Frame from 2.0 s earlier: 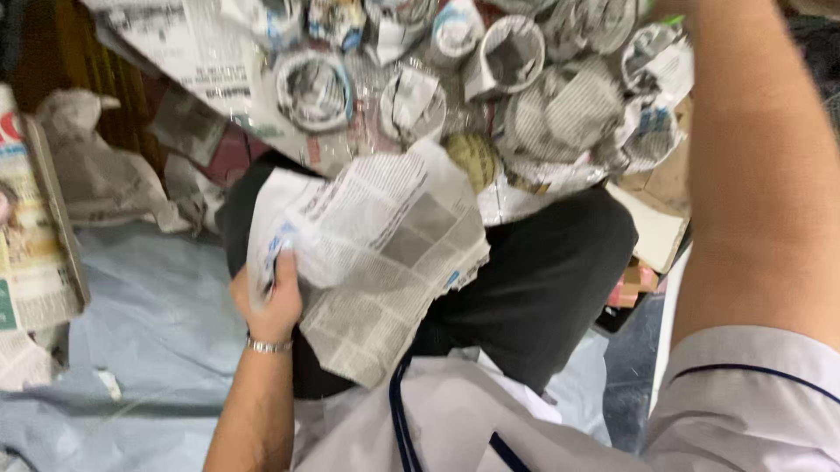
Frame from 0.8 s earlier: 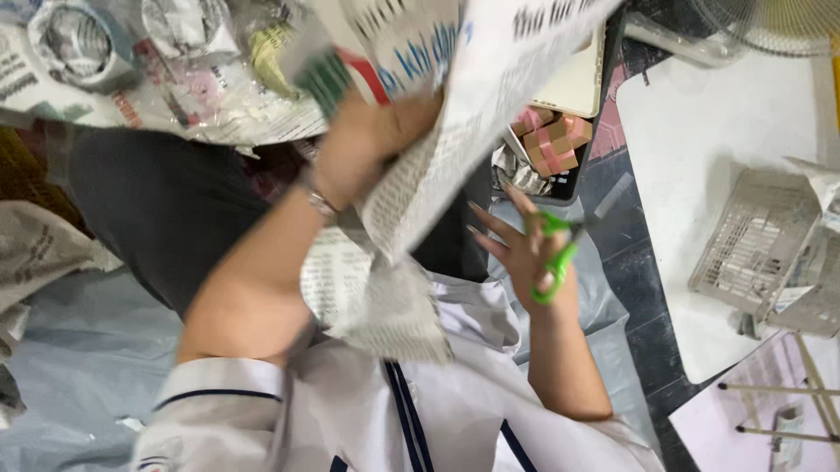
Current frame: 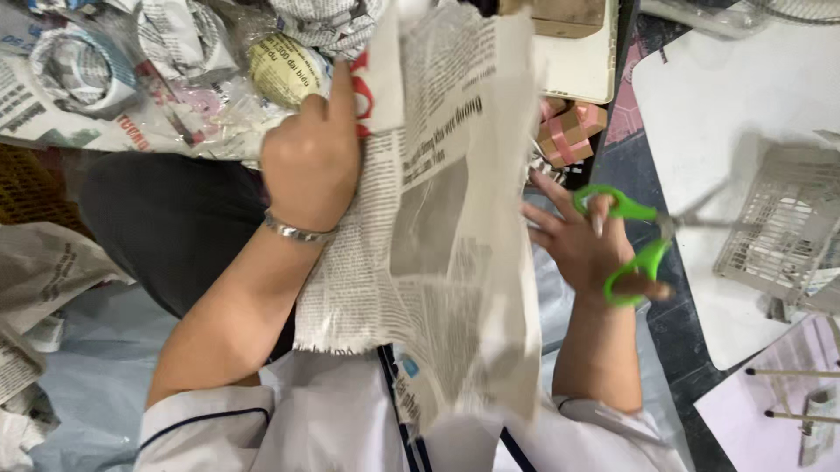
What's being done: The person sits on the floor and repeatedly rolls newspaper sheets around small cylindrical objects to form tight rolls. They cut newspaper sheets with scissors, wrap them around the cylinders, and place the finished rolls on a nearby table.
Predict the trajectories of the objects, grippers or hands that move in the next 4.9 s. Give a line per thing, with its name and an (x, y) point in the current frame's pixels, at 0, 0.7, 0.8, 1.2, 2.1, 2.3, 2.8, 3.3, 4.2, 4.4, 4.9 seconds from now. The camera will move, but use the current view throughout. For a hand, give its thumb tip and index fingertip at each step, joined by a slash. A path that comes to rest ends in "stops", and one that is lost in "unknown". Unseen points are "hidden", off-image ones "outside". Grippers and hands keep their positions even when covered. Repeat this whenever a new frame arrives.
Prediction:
newspaper sheet: (440, 223) (424, 184) (432, 210) (448, 178) (419, 140) stops
green-handled scissors: (656, 233) (620, 206) (619, 202) (560, 141) (537, 295) (518, 287) (508, 272) (510, 268) (514, 266) (520, 271) (523, 240)
left hand: (339, 103)/(341, 59) (396, 131)/(499, 159) (407, 147)/(491, 149) (485, 219)/(482, 145) (497, 215)/(474, 124) (490, 216)/(471, 134) (497, 205)/(477, 124) (495, 199)/(481, 127) (484, 200)/(482, 132) (483, 205)/(480, 138) (487, 220)/(485, 141)
right hand: (648, 282)/(589, 208) (601, 205)/(570, 198) (588, 208)/(570, 201) (528, 166)/(557, 126) (527, 313)/(534, 304) (505, 306)/(520, 290) (497, 285)/(500, 280) (500, 278)/(496, 272) (504, 266)/(501, 261) (508, 266)/(507, 252) (512, 251)/(511, 247)

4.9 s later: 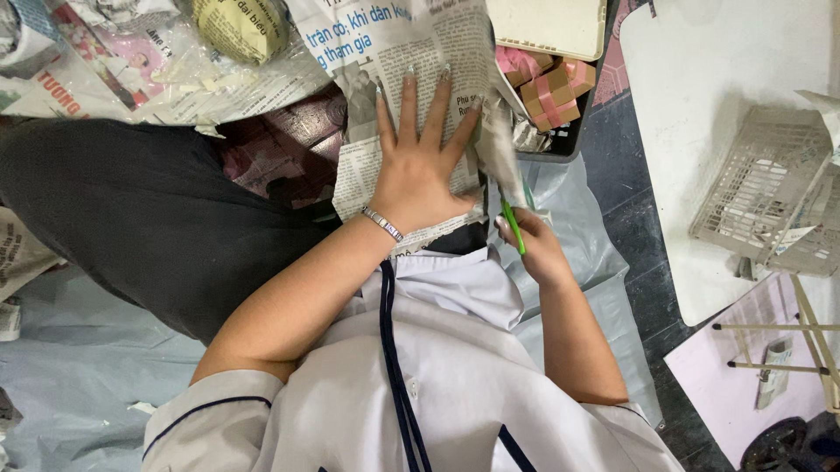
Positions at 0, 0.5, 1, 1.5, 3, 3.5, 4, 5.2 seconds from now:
newspaper sheet: (396, 105) (395, 104) (393, 103) (388, 106) (372, 122) (377, 121) (389, 108) (377, 137)
green-handled scissors: (508, 214) (507, 197) (522, 196) hidden hidden hidden (583, 3) hidden
large newspaper offcut with green patch: hidden hidden hidden hidden (501, 141) (540, 115) (647, 7) (483, 133)
left hand: (474, 198)/(472, 110) (473, 198)/(476, 104) (472, 199)/(471, 107) (478, 189)/(460, 103) (479, 208)/(445, 107) (470, 209)/(448, 109) (470, 210)/(453, 113) (470, 211)/(444, 121)
right hand: (497, 226)/(495, 221) (500, 210)/(498, 206) (514, 208)/(516, 195) (478, 223)/(473, 196) (487, 182)/(485, 150) (526, 115)/(507, 99) (573, 13)/(548, 52) (478, 140)/(492, 142)

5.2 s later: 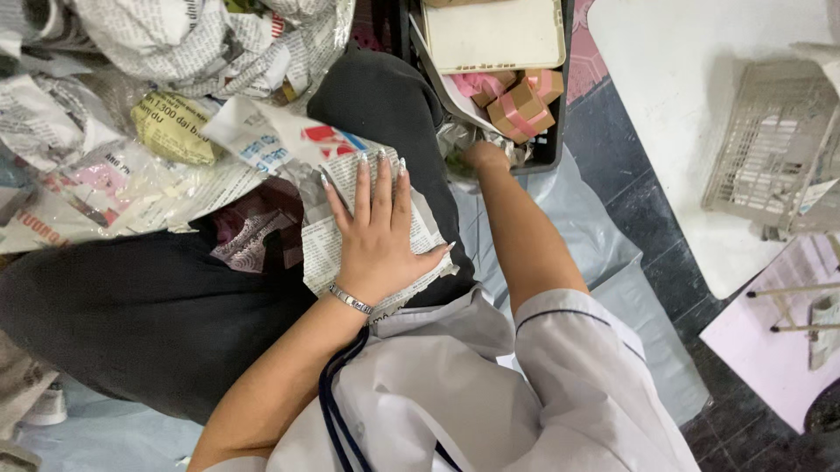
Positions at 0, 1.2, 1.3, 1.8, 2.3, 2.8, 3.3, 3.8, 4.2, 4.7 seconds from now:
newspaper sheet: (339, 197) (338, 199) (337, 196) (341, 191) (357, 172) (345, 170) (353, 195) (336, 197) (318, 193) (318, 191)
green-handled scissors: hidden hidden hidden hidden (468, 162) (501, 209) (497, 281) (455, 288) (450, 280) (452, 268)
large newspaper offcut with green patch: (462, 151) (478, 159) (468, 154) (456, 136) hidden hidden hidden hidden hidden hidden
left hand: (445, 249)/(400, 170) (447, 248)/(405, 170) (446, 248)/(405, 172) (445, 248)/(408, 170) (414, 272)/(442, 196) (419, 262)/(399, 165) (445, 239)/(420, 162) (437, 205)/(418, 152) stops
right hand: (458, 158)/(473, 157) (516, 175)/(521, 173) (492, 172)/(498, 170) (454, 171)/(467, 159) (442, 187)/(499, 107) (460, 211)/(477, 200) (481, 295)/(486, 294) (438, 310)/(457, 300) (434, 297)/(453, 299) (435, 276)/(451, 283)

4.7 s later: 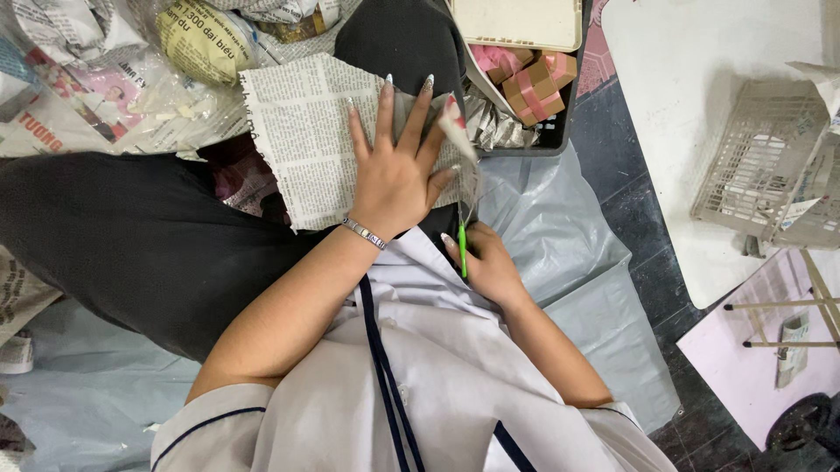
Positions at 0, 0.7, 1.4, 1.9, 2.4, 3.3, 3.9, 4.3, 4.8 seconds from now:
green-handled scissors: (462, 236) (460, 222) (465, 220) (471, 204) (464, 176) (467, 173) (473, 142) (478, 119) (553, 66)
newspaper strip with red lettering: hidden hidden hidden hidden (483, 138) (446, 118) (497, 160) (422, 157) (493, 68)
left hand: (456, 168)/(445, 114) (472, 192)/(445, 107) (470, 201)/(444, 111) (463, 191)/(443, 116) (464, 202)/(442, 115) (469, 206)/(438, 122) (465, 205)/(435, 122) (469, 210)/(444, 124) (464, 212)/(428, 115)
right hand: (445, 241)/(459, 252) (444, 226)/(456, 239) (451, 218)/(456, 218) (458, 209)/(459, 217) (455, 193)/(456, 186) (458, 184)/(462, 189) (479, 148)/(481, 139) (458, 133)/(483, 106) (523, 90)/(549, 75)

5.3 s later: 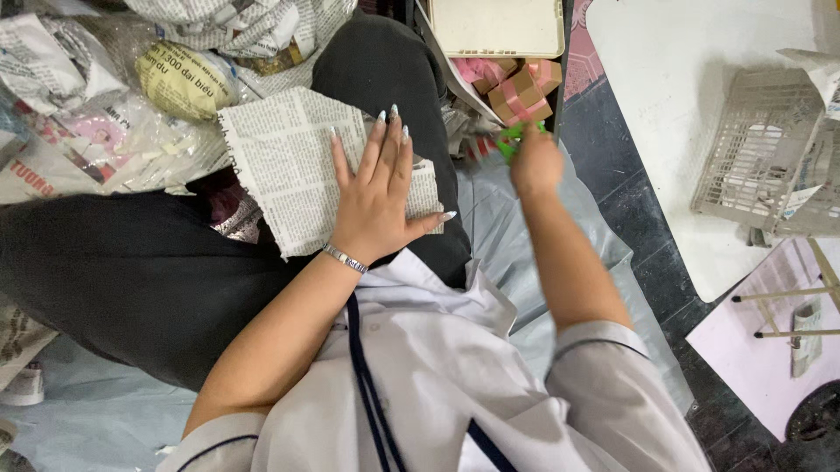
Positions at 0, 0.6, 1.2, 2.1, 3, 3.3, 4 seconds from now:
newspaper sheet: (322, 170) (325, 179) (322, 185) (343, 188) (355, 207) (331, 225) (325, 232)
green-handled scissors: (514, 138) (443, 149) (454, 155) (479, 170) (474, 142) (265, 143) outside
left hand: (446, 216)/(405, 135) (444, 222)/(408, 153) (439, 226)/(411, 167) (437, 246)/(429, 173) (434, 277)/(428, 206) (421, 262)/(434, 226) (417, 290)/(431, 254)
right hand: (524, 145)/(530, 130) (447, 153)/(450, 142) (447, 128)/(451, 122) (476, 186)/(482, 140) (479, 179)/(481, 167) (242, 197)/(248, 176) (87, 250)/(17, 210)

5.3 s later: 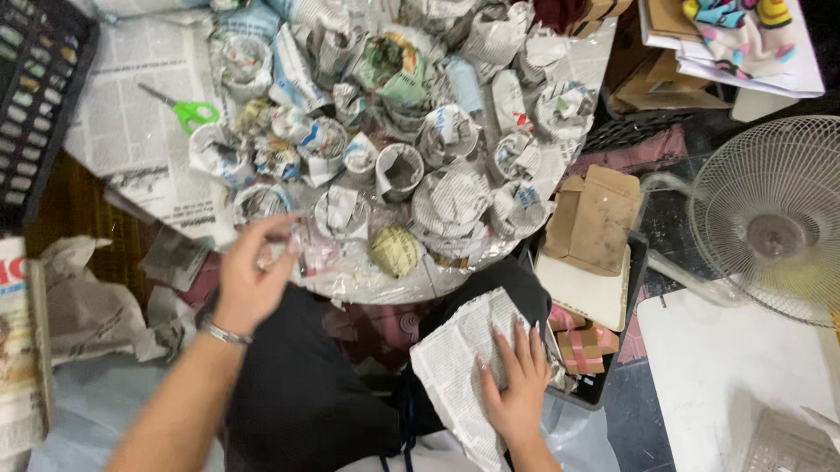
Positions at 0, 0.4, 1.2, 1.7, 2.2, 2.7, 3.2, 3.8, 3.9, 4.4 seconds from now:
newspaper sheet: (470, 367) (458, 352) (463, 331) (488, 316) (504, 321) (509, 326) (530, 332) (522, 353) (505, 344) (476, 335)
small clear glass bottle: hidden hidden hidden (490, 358) (491, 366) (490, 367) (489, 363) (525, 366) (527, 376) (494, 365)
left hand: (294, 246)/(291, 219) (321, 10)/outside outside (444, 346)/(453, 337) (471, 358)/(469, 355) (474, 359)/(473, 368) (475, 348)/(476, 351) (492, 352)/(495, 352) (498, 359)/(497, 358) (474, 364)/(475, 352)
right hand: (483, 367)/(498, 333) (474, 371)/(491, 343) (477, 349)/(493, 315) (511, 322)/(544, 301) (528, 356)/(560, 327) (540, 345)/(578, 291) (566, 344)/(571, 319) (537, 383)/(507, 385) (516, 387)/(484, 398) (522, 373)/(549, 346)

